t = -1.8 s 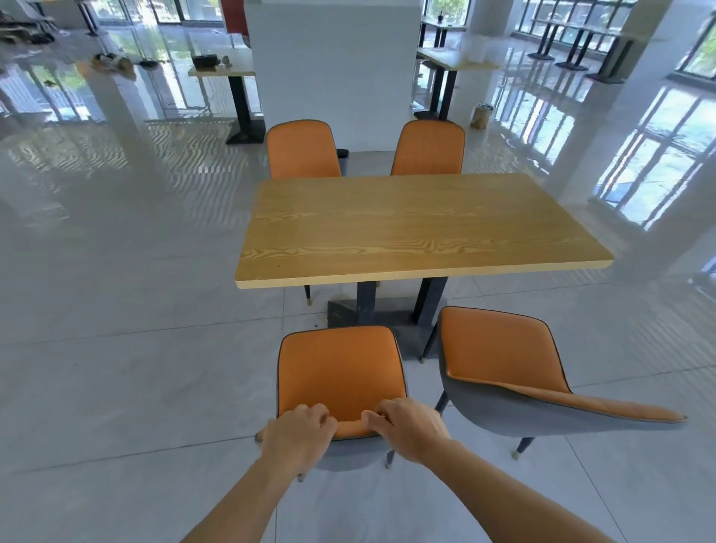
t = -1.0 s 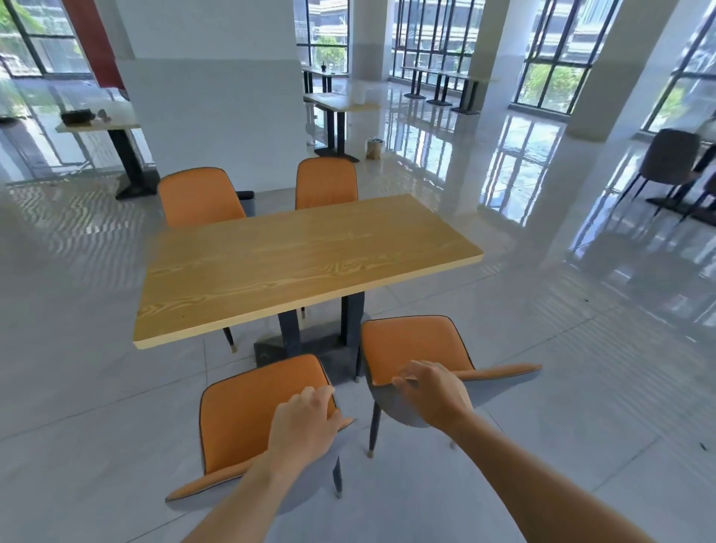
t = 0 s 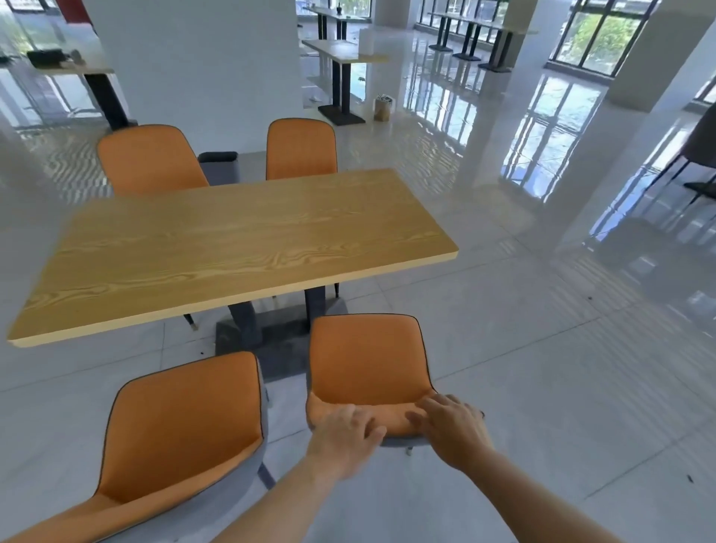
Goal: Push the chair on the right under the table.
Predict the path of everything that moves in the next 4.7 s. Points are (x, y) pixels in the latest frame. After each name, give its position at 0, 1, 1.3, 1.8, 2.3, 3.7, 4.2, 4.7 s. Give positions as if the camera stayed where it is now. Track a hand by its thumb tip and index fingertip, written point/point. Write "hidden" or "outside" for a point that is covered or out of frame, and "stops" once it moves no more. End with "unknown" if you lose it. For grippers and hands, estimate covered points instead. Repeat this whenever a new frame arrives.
orange chair with grey back: (369, 375) (384, 394) (383, 391) (386, 391) (392, 386) (403, 380) stops
left hand: (381, 422)/(372, 417) (419, 433)/(406, 455) (409, 427)/(404, 455) (425, 422)/(420, 451) (421, 416)/(420, 447) (441, 408)/(435, 439) (440, 407)/(438, 438) (453, 417)/(436, 425)
right hand: (411, 411)/(418, 414) (450, 414)/(476, 432) (451, 414)/(477, 433) (461, 408)/(487, 423) (461, 397)/(480, 414) (479, 396)/(502, 411) (480, 391)/(498, 407) (480, 406)/(483, 407)

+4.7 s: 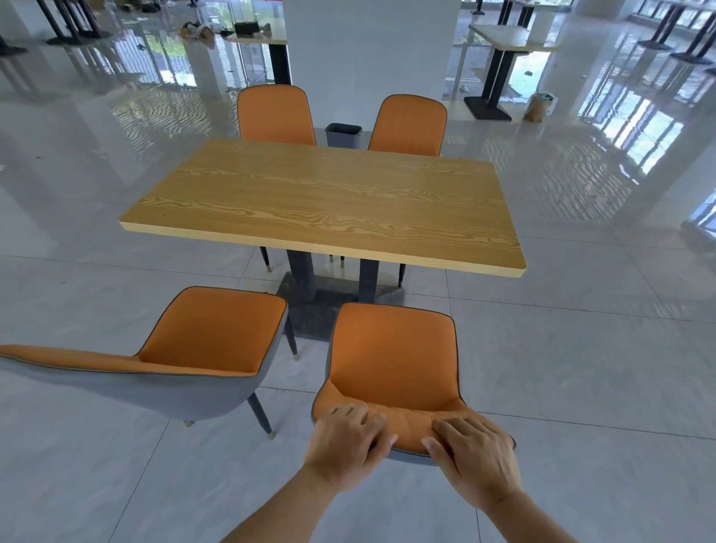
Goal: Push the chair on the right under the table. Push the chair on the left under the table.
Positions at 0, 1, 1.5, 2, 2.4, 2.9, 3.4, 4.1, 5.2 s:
left hand: (391, 429)/(374, 428) (387, 417)/(369, 427) (387, 419)/(373, 414) (399, 414)/(386, 380) (444, 414)/(431, 369) (553, 375)/(538, 333) (666, 324)/(640, 288) (671, 201)/(636, 193) (521, 119)/(506, 114)
right hand: (428, 433)/(440, 440) (427, 426)/(447, 448) (429, 413)/(441, 434) (442, 418)/(448, 395) (493, 421)/(500, 395) (606, 387)/(606, 362) outside (702, 210)/(697, 197) (537, 109)/(527, 108)

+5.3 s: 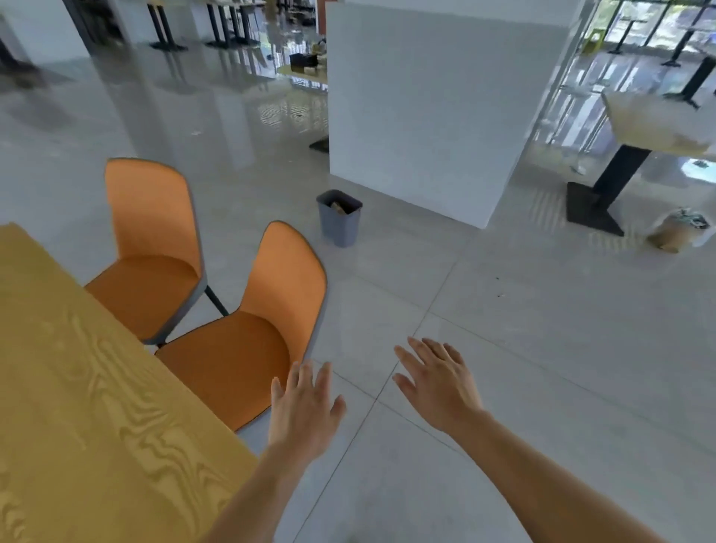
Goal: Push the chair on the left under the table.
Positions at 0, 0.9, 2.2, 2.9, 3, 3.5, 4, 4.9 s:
orange chair with grey back: (252, 333) (252, 333) (263, 284) (273, 276) (275, 272) (284, 260) (288, 259) (301, 249)
left hand: (340, 390)/(325, 356) (324, 259)/(301, 262) (292, 255)/(307, 265) (303, 250)/(321, 259) (305, 244)/(323, 254) (312, 238)/(328, 237) (318, 243)/(333, 244) (324, 239)/(337, 243)
right hand: (397, 372)/(399, 348) (339, 231)/(329, 232) (284, 231)/(289, 241) (279, 235)/(287, 234) (279, 231)/(286, 229) (282, 225)/(286, 222) (288, 228)/(293, 229) (295, 226)/(300, 225)

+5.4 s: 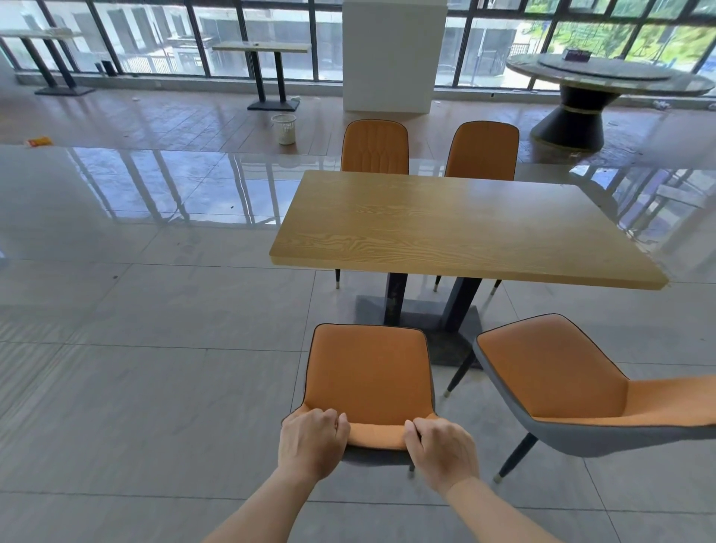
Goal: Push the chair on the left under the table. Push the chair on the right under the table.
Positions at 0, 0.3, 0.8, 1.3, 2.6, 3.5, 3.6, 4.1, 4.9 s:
orange chair with grey back: (576, 387) (576, 387) (576, 387) (576, 387) (576, 387) (576, 387) (576, 387) (571, 377) (566, 375)
left hand: (341, 410)/(330, 437) (342, 410)/(332, 437) (341, 407)/(332, 436) (352, 410)/(338, 427) (618, 439)/(591, 402) (713, 382)/(683, 355) outside/(696, 352) outside outside
right hand: (411, 421)/(420, 450) (410, 420)/(419, 449) (412, 422)/(421, 453) (407, 413)/(411, 427) (673, 437)/(667, 425) outside outside outside outside

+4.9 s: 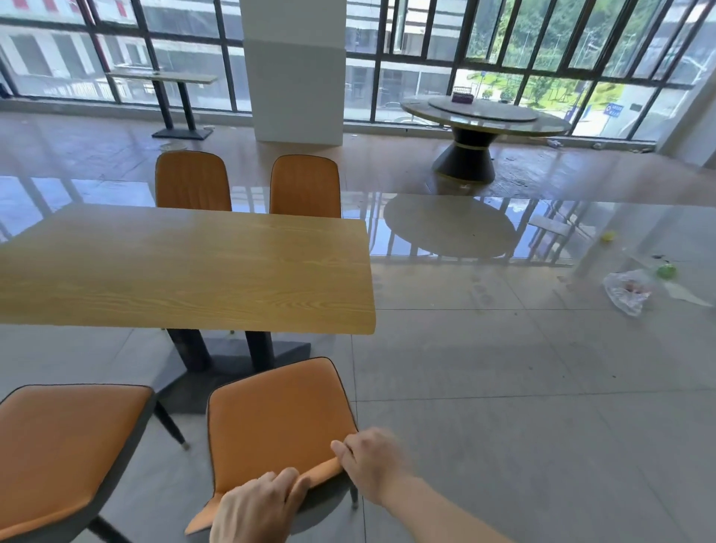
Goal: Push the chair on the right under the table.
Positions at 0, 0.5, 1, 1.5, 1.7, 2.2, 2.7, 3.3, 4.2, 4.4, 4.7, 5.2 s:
orange chair with grey back: (282, 437) (277, 451) (276, 460) (264, 468) (266, 471) (269, 470) (268, 463) (267, 462) (266, 469) (264, 468) (262, 470) (257, 469)
left hand: (304, 474)/(297, 476) (254, 504)/(241, 520) (214, 522)/outside (157, 541)/outside outside (167, 542)/outside (174, 526)/outside (154, 525)/outside (143, 537)/outside (141, 540)/outside (132, 538)/outside outside
right hand: (333, 437)/(348, 462) (308, 469)/(318, 499) (293, 485)/(305, 523) (252, 519)/outside (253, 530)/outside (260, 517)/outside (266, 502)/outside (262, 502)/outside (254, 517)/outside (252, 516)/outside (243, 517)/outside (239, 515)/outside

